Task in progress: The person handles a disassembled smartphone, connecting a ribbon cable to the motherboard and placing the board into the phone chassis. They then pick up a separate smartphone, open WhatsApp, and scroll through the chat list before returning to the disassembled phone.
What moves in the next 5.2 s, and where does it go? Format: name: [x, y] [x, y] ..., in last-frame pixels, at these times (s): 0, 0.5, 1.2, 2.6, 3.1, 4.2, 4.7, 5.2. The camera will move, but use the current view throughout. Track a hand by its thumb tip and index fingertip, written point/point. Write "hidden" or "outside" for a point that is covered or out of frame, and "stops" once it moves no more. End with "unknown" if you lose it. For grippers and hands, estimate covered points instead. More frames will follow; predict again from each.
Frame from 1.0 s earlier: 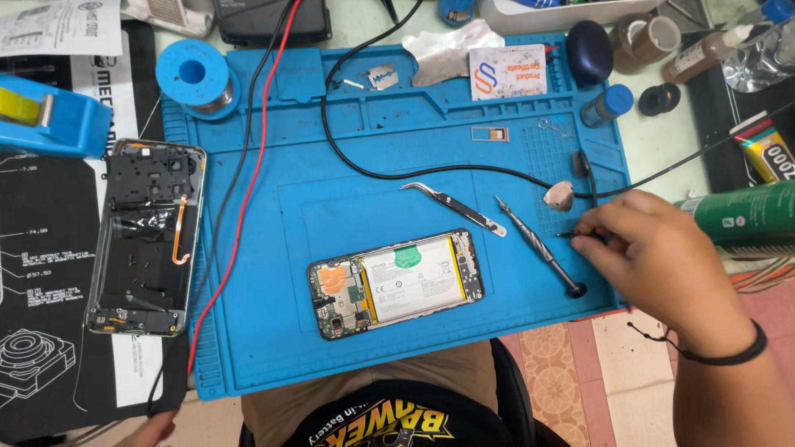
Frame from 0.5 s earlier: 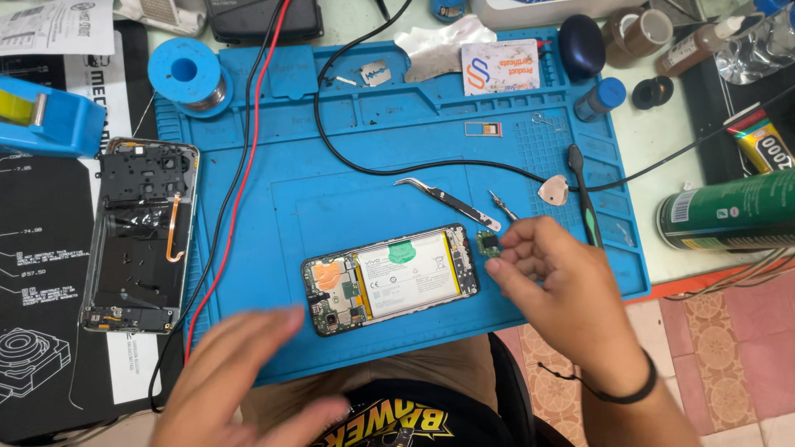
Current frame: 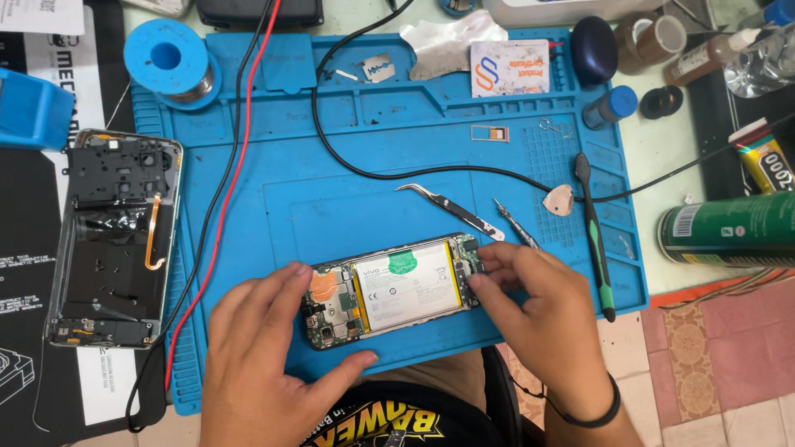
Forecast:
small green circuit board: [471, 258] [473, 266] [466, 268] [468, 269] [464, 263] [465, 261] [463, 268] [463, 273]
left hand: [363, 356]/[298, 270] [368, 360]/[305, 277] [368, 361]/[309, 283] [367, 360]/[317, 288] [366, 358]/[320, 287] [368, 356]/[320, 287] [362, 366]/[318, 295] [361, 375]/[313, 309]
right hand: [478, 280]/[486, 254] [481, 285]/[489, 261] [472, 283]/[480, 267] [471, 288]/[486, 263] [473, 280]/[473, 258] [474, 284]/[471, 254] [473, 292]/[466, 258] [472, 298]/[466, 262]

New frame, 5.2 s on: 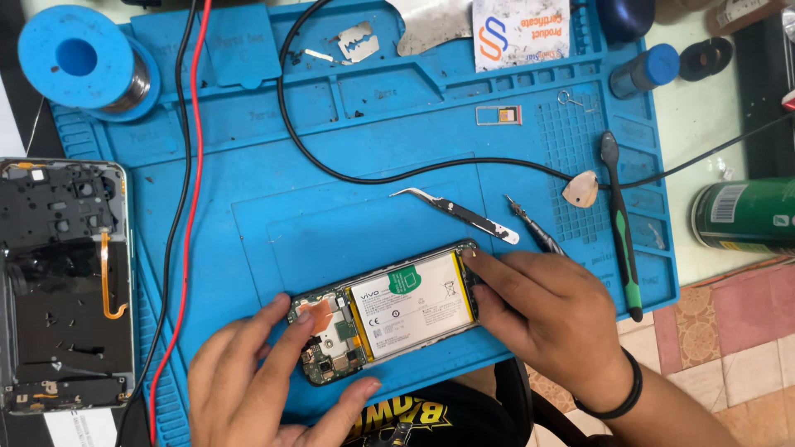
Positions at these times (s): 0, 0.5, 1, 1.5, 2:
left hand: [366, 381]/[308, 318] [362, 380]/[302, 321] [361, 370]/[305, 310] [359, 358]/[301, 301] [356, 354]/[295, 298]
right hand: [479, 291]/[472, 254] [480, 302]/[474, 261] [483, 284]/[473, 249] [480, 278]/[476, 249] [449, 293]/[456, 250]

